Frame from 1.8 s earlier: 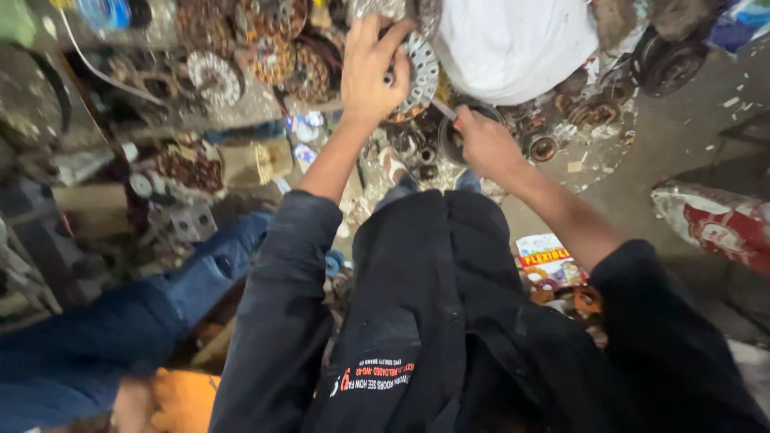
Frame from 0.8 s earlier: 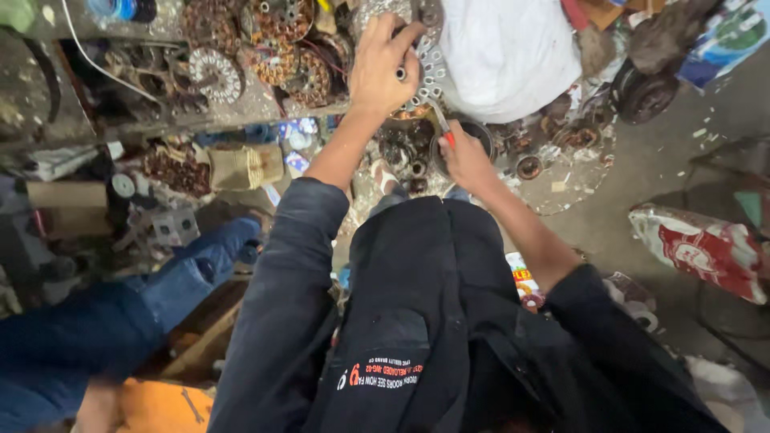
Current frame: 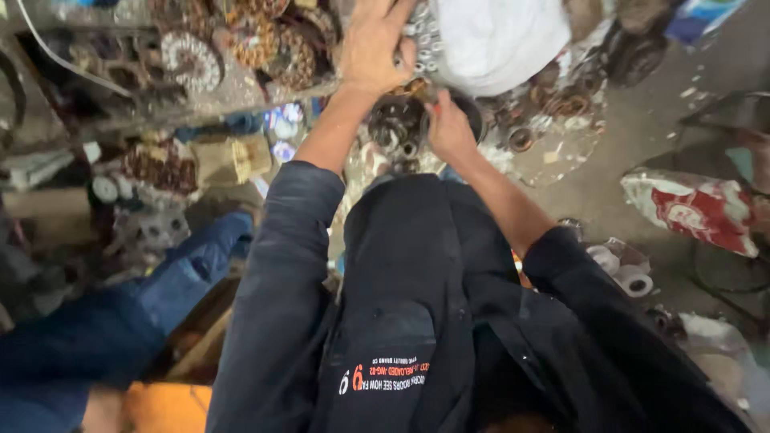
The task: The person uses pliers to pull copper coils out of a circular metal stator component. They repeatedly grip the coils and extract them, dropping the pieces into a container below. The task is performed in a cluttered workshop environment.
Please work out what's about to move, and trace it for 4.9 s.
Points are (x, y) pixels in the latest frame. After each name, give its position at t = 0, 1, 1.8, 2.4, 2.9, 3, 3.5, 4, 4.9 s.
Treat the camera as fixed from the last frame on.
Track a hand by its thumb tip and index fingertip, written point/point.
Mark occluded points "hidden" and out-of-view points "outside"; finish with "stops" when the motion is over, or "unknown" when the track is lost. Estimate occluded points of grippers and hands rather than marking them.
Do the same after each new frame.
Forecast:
red-handled long-nose pliers: (434, 103) (441, 102) (439, 113) (433, 64) (439, 100) (440, 112) (440, 114) (429, 101) (450, 132)
round metal stator with copper coils: (399, 54) (409, 53) (402, 58) (400, 35) (400, 42) (400, 46) (401, 50) (405, 51) (393, 51)
left hand: (406, 43)/outside (417, 47)/(437, 19) (427, 52)/(441, 23) (410, 42)/(429, 9) (417, 27)/(435, 1) (417, 28)/(436, 4) (416, 34)/(435, 1) (411, 40)/(433, 8) (415, 35)/(425, 12)
right hand: (430, 108)/(438, 95) (438, 101)/(446, 81) (436, 119)/(443, 104) (434, 68)/(444, 49) (431, 105)/(438, 93) (424, 114)/(429, 118) (431, 116)/(423, 120) (427, 99)/(433, 81) (448, 143)/(431, 143)

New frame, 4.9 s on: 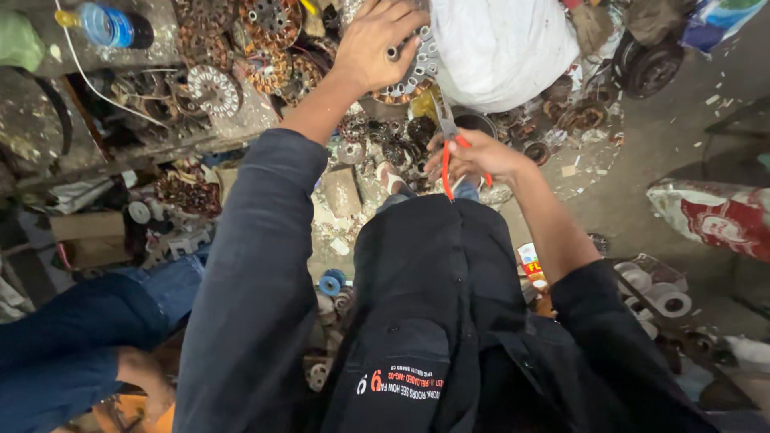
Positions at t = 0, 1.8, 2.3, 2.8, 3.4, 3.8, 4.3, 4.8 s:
red-handled long-nose pliers: (451, 135) (453, 139) (453, 143) (459, 132) (449, 116) (450, 120) (449, 125) (450, 106)
round metal stator with copper coils: (395, 58) hidden (403, 81) (405, 71) (406, 57) (409, 74) (403, 73) (411, 75)
right hand: (449, 144)/(434, 146) (457, 136)/(453, 152) (449, 158)/(444, 163) (456, 144)/(451, 137) (441, 122)/(434, 122) (444, 116)/(452, 96) (437, 136)/(446, 108) (449, 99)/(461, 78)

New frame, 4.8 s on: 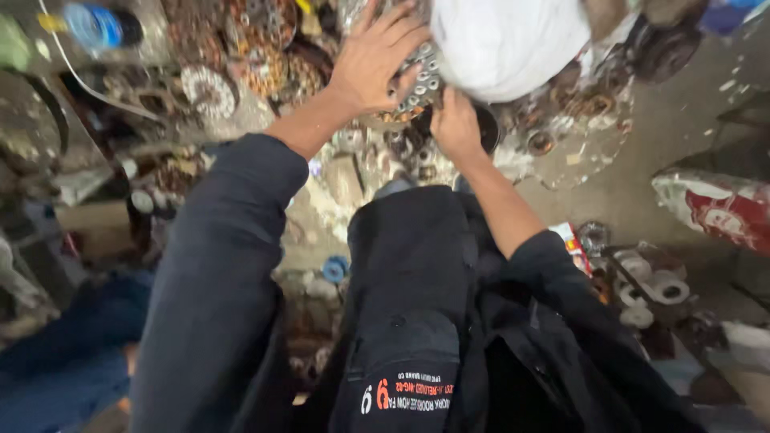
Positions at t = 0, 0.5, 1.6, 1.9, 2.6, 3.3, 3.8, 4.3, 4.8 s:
red-handled long-nose pliers: (439, 103) (440, 104) (543, 211) (529, 188) (445, 145) (430, 134) (439, 129) (450, 122) (449, 114)
round metal stator with copper coils: (397, 78) (390, 60) (344, 69) (356, 63) (367, 69) (359, 84) (358, 85) (361, 71) (369, 80)
left hand: (413, 56)/(425, 17) (409, 43)/(418, 13) (357, 35)/outside (371, 24)/(334, 8) (373, 38)/(361, 12) (366, 52)/(354, 26) (363, 52)/(351, 26) (368, 45)/(357, 20) (371, 45)/(357, 19)
right hand: (438, 97)/(450, 74) (435, 116)/(444, 105) (530, 201)/(532, 191) (522, 181)/(515, 180) (446, 154)/(434, 153) (433, 141)/(421, 148) (433, 139)/(435, 142) (448, 136)/(441, 133) (435, 122)/(449, 132)

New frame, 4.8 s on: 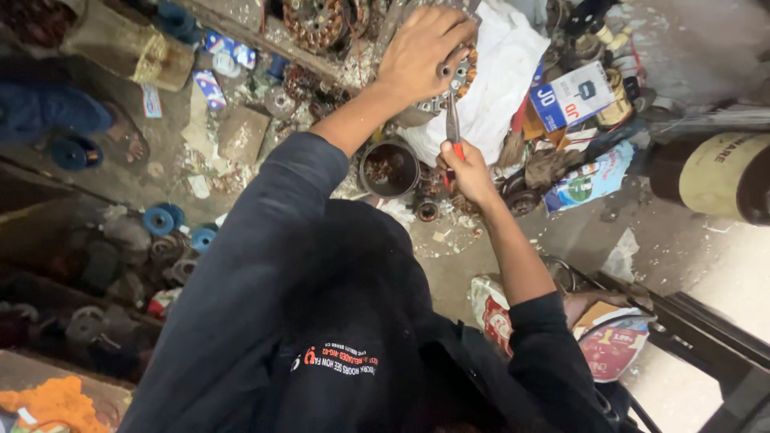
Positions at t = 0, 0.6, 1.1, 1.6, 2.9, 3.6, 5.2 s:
red-handled long-nose pliers: (455, 144) (453, 151) (452, 153) (442, 155) (445, 167) (441, 160) (441, 168)
round metal stator with copper coils: (436, 72) (435, 69) (441, 75) (444, 72) (444, 82) stops
left hand: (460, 50)/(469, 23) (458, 48)/(467, 25) (466, 64)/(480, 55) (469, 61)/(484, 51) (469, 68)/(484, 60) (469, 69)/(484, 54) (478, 69)/(490, 59)
right hand: (443, 143)/(443, 157) (449, 156)/(436, 151) (446, 160)/(433, 153) (438, 163)/(425, 156) (441, 173)/(437, 175) (438, 166)/(430, 179) (437, 179)/(445, 165)

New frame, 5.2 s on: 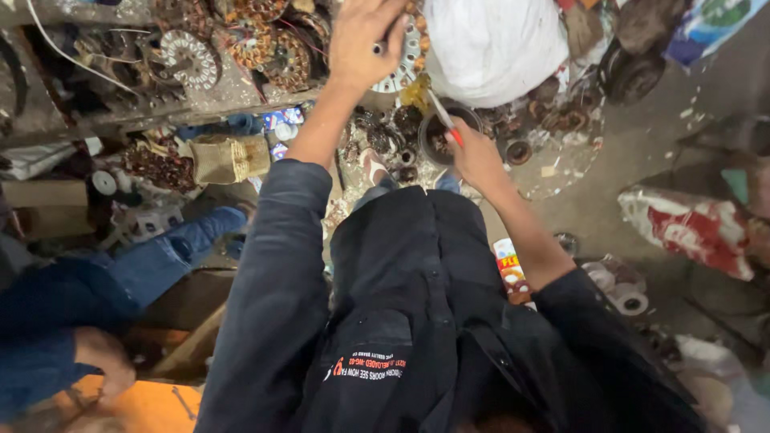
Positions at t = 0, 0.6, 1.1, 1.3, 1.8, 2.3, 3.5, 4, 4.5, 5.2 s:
red-handled long-nose pliers: (449, 124) (434, 119) (431, 125) (430, 126) (430, 114) (438, 114) (441, 103) (453, 99) (445, 113) (479, 155)
round metal stator with copper coils: (384, 51) (387, 54) (390, 57) (382, 63) (384, 57) (394, 51) (395, 57) (396, 50) (398, 54) (392, 64)
right hand: (451, 137)/(452, 119) (439, 128)/(440, 107) (434, 132)/(439, 128) (432, 129)/(438, 119) (431, 122)/(437, 112) (433, 127)/(441, 124) (447, 104)/(448, 87) (461, 109)/(462, 90) (446, 141)/(445, 129) (476, 160)/(478, 148)

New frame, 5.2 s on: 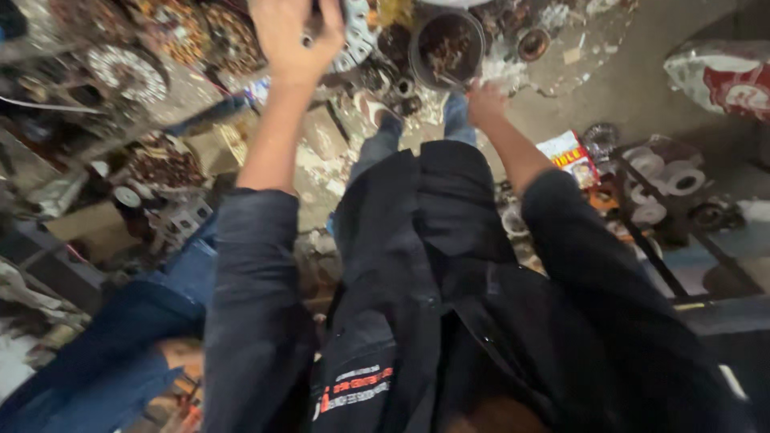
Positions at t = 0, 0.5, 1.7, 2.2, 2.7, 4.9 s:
red-handled long-nose pliers: (466, 90) (504, 116) (405, 112) (407, 99) (399, 97) (411, 126)
round metal stator with copper coils: (322, 26) (327, 17) (323, 34) (320, 38) hidden (318, 67)
left hand: (334, 3)/(321, 2) outside outside (329, 6)/outside unknown
right hand: (464, 98)/(464, 82) (484, 121)/(491, 101) (404, 120)/(398, 119) (402, 115)/(395, 114) (410, 106)/(409, 84) (405, 136)/(393, 129)

